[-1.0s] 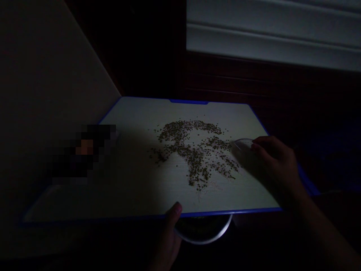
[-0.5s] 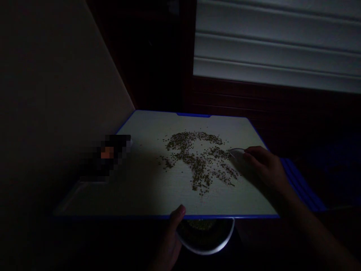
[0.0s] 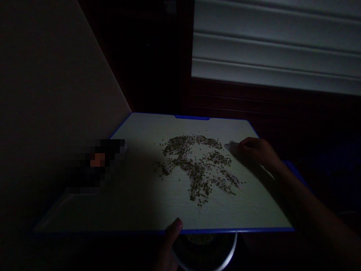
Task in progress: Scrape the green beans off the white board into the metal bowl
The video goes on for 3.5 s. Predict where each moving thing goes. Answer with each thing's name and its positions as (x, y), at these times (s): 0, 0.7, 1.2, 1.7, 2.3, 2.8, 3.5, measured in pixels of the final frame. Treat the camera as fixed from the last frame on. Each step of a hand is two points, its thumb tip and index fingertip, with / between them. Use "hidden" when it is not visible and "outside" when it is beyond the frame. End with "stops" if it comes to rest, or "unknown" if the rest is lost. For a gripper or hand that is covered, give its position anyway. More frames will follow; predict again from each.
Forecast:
clear plastic protractor: (232, 148) (234, 144) (222, 150) (204, 156) (197, 164) (188, 178) (194, 210)
pile of green beans: (196, 163) (196, 163) (194, 163) (195, 163) (193, 165) (188, 164) (192, 165)
left hand: (176, 219)/(180, 213) (178, 219)/(178, 209) (180, 217)/(178, 206) (181, 219)/(186, 212) (181, 216)/(181, 221) (180, 216)/(179, 216) unknown
right hand: (237, 144)/(237, 142) (240, 142)/(240, 139) (225, 148)/(226, 149) (206, 155)/(209, 156) (202, 167)/(199, 165) (197, 177)/(194, 176) (204, 206)/(202, 213)

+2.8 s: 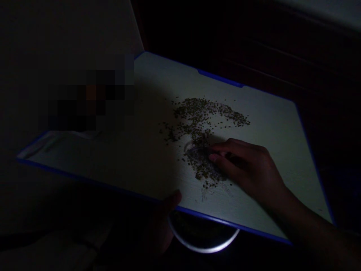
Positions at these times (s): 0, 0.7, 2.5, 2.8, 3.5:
clear plastic protractor: (200, 154) (200, 197) (204, 193) (204, 196) (220, 176)
right hand: (213, 156)/(208, 153) (217, 199)/(210, 203) (228, 202)/(218, 211) (223, 203)/(222, 215) (236, 188)/(237, 199)

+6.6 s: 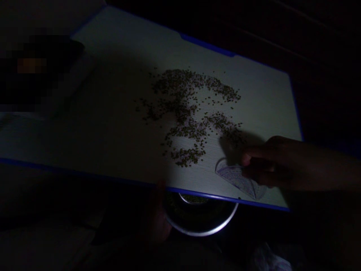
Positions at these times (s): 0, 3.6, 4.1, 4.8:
clear plastic protractor: (238, 179) (212, 164) (201, 175) (208, 165)
right hand: (247, 177)/(246, 177) (224, 166)/(220, 174) (215, 182)/(219, 193) (220, 166)/(217, 174)

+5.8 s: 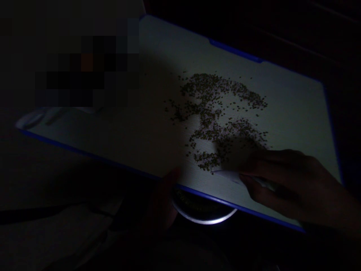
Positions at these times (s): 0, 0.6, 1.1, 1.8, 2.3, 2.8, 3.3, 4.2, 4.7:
clear plastic protractor: (234, 172) (227, 179) (220, 192) (221, 180) (227, 171) (226, 174) (221, 182) (227, 174) (218, 187)
right hand: (249, 179)/(250, 190) (244, 186)/(246, 200) (242, 199)/(244, 215) (242, 191)/(240, 203) (243, 175)/(243, 186) (241, 181)/(237, 189) (244, 189)/(250, 205) (243, 177)/(242, 188) (241, 192)/(241, 207)

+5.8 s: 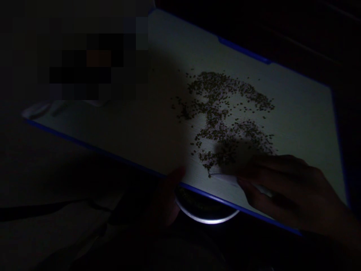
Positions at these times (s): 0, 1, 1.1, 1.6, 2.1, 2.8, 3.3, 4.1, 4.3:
clear plastic protractor: (228, 175) (223, 189) (224, 185) (237, 158) (232, 164) (236, 169) (233, 183) (235, 184) (238, 176)
right hand: (246, 181)/(243, 191) (253, 200)/(251, 212) (252, 196)/(252, 209) (257, 162)/(249, 164) (248, 174)/(237, 175) (257, 178)/(256, 194) (255, 189)/(256, 206) (255, 186)/(253, 201) (257, 181)/(261, 197)

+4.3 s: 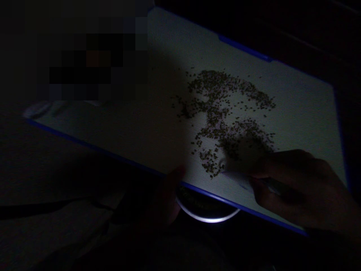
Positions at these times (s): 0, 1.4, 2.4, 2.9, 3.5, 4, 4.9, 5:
clear plastic protractor: (239, 174) (228, 184) (232, 180) (225, 190) (237, 176) (229, 186) (234, 174) (230, 178)
right hand: (259, 178)/(263, 194) (249, 188)/(251, 202) (249, 181)/(245, 189) (247, 195)/(250, 211) (255, 178)/(254, 188) (248, 190)/(251, 202) (252, 176)/(257, 190) (250, 179)/(253, 193)

